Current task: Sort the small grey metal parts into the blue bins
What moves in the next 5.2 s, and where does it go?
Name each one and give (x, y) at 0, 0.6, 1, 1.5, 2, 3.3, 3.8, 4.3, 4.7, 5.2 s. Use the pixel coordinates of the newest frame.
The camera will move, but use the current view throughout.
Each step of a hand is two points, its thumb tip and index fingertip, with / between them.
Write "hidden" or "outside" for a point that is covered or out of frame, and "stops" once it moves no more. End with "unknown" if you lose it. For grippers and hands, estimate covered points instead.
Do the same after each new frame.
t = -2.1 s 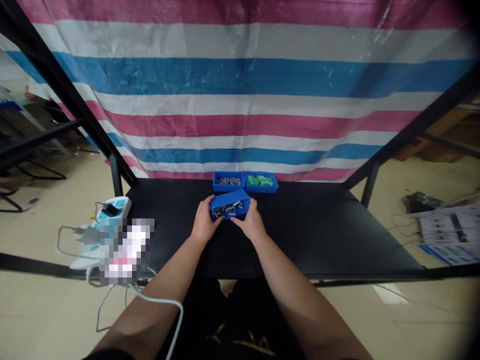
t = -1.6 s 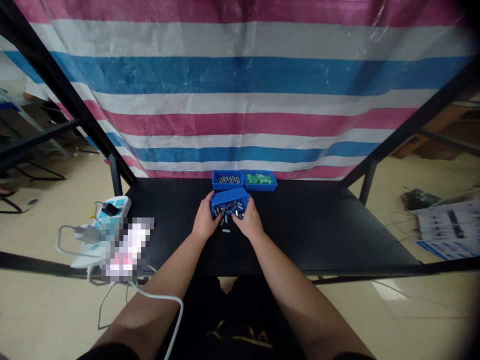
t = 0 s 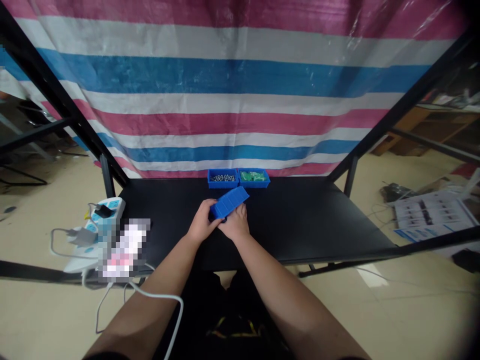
blue plastic bin: (229, 203) (224, 197) (219, 193) (215, 191) (210, 189) hidden (180, 177) stops
bunch of small silver metal parts: (223, 178) (223, 178) (223, 178) (223, 178) (223, 178) (223, 178) (223, 178) (225, 178) (220, 183) (224, 190)
left hand: (222, 218)/(218, 201) (218, 213)/(210, 198) (216, 210)/(204, 197) (214, 207)/(201, 196) (207, 201)/(194, 197) unknown
right hand: (217, 220)/(227, 200) (216, 219)/(230, 200) (217, 217)/(234, 192) (218, 222)/(225, 197) (214, 225)/(219, 202) (207, 226)/(209, 207) (208, 226)/(210, 207) (208, 228)/(212, 202) (208, 225)/(218, 194) (209, 223)/(220, 190)

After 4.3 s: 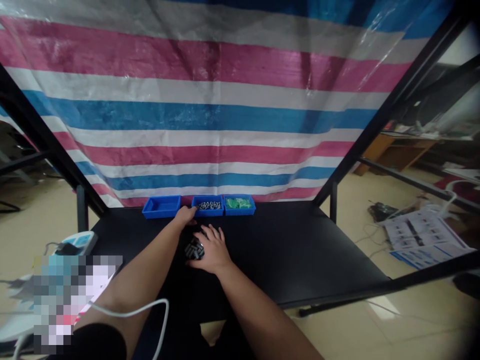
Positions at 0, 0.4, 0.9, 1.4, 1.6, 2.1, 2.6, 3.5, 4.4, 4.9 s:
blue plastic bin: (208, 206) (202, 212) (207, 218) (208, 220) (208, 222) (207, 223) (205, 224) (193, 216) (193, 213) (200, 211)
bunch of small silver metal parts: (209, 206) (203, 212) (206, 221) (199, 234) (199, 237) hidden hidden (206, 237) stops
left hand: (200, 206)/(194, 208) (194, 214)/(187, 217) (198, 232)/(189, 230) unknown
right hand: (187, 267)/(193, 234) (188, 262)/(201, 225) (190, 259)/(202, 221) (189, 258)/(206, 222) (189, 258)/(207, 222) (189, 257)/(208, 224) (190, 257)/(205, 228) (200, 248)/(214, 224) (200, 251)/(209, 228) (200, 251)/(208, 230)

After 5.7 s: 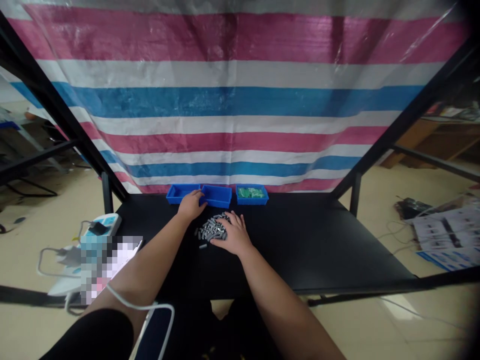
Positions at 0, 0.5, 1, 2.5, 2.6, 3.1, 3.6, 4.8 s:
blue plastic bin: (252, 195) (252, 195) (252, 195) (251, 195) (251, 195) (265, 205) (260, 245) (240, 217)
bunch of green plastic packets: (251, 193) (251, 193) (251, 193) (251, 193) (251, 193) (265, 204) (260, 245) (222, 233)
left hand: (206, 203)/(206, 197) (199, 235)/(199, 223) (215, 253)/(206, 212) (212, 201)/(211, 199) (213, 200)/(212, 198) (209, 204)/(209, 198) (254, 268)/(245, 228) (222, 248)/(210, 214)
right hand: (212, 242)/(217, 221) (221, 235)/(225, 223) (215, 246)/(224, 213) (253, 201)/(264, 196) (254, 201)/(263, 198) (273, 213)/(279, 212) (275, 262)/(287, 254) (236, 232)/(249, 207)

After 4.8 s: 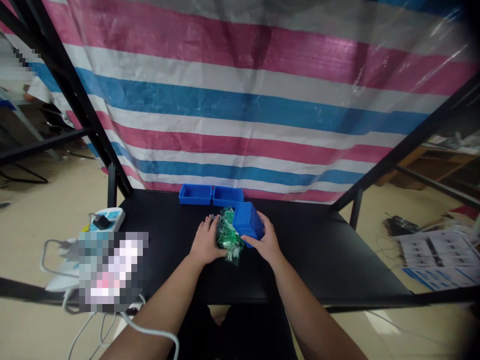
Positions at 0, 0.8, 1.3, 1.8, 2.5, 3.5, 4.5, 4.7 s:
blue plastic bin: (248, 222) (280, 212) (275, 208) (275, 202) (268, 202) (257, 200) stops
left hand: (227, 252)/(218, 217) (225, 246)/(223, 222) (225, 243)/(223, 223) (225, 240)/(222, 222) (225, 240)/(223, 224) (224, 238)/(221, 223) (217, 199)/(217, 198) (218, 199)/(217, 199)
right hand: (244, 236)/(259, 213) (285, 219)/(289, 216) (285, 208)/(287, 207) (256, 207)/(257, 198) (246, 210)/(245, 208) (254, 211)/(253, 207) (264, 213)/(270, 201) (263, 213)/(271, 202)

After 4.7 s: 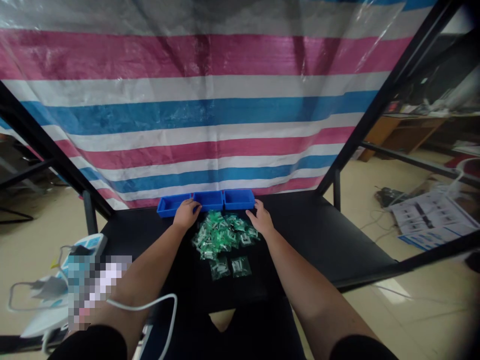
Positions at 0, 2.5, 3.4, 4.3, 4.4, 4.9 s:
small green plastic packet: hidden hidden (267, 227) (230, 198) stops
left hand: (201, 206)/(201, 206) outside/(256, 356) (195, 222)/(195, 221) (197, 221)/(197, 221) stops
right hand: (248, 211)/(254, 199) (259, 210)/(260, 209) (264, 228)/(264, 224) (238, 201)/(237, 201) (237, 206)/(236, 206) (236, 213)/(231, 212)

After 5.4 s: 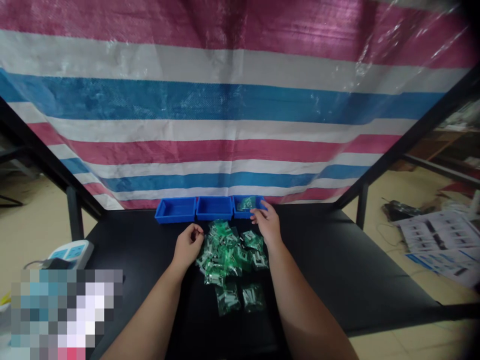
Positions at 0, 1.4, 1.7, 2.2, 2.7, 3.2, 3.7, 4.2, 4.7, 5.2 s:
small green plastic packet: hidden (219, 228) (220, 228) (229, 218) (245, 206) (245, 206) (245, 206) (245, 206) hidden hidden
small green plastic packet: hidden hidden hidden hidden (214, 229) (214, 229) (211, 229) (223, 216) (244, 207) (247, 206)
right hand: (255, 208)/(259, 201) (243, 214)/(247, 211) (223, 232)/(228, 220) (236, 220)/(235, 220) (231, 223)/(230, 220) (223, 227)/(218, 228) (215, 232)/(210, 228) (234, 217)/(229, 213) (245, 214)/(244, 209) (246, 229)/(248, 219)

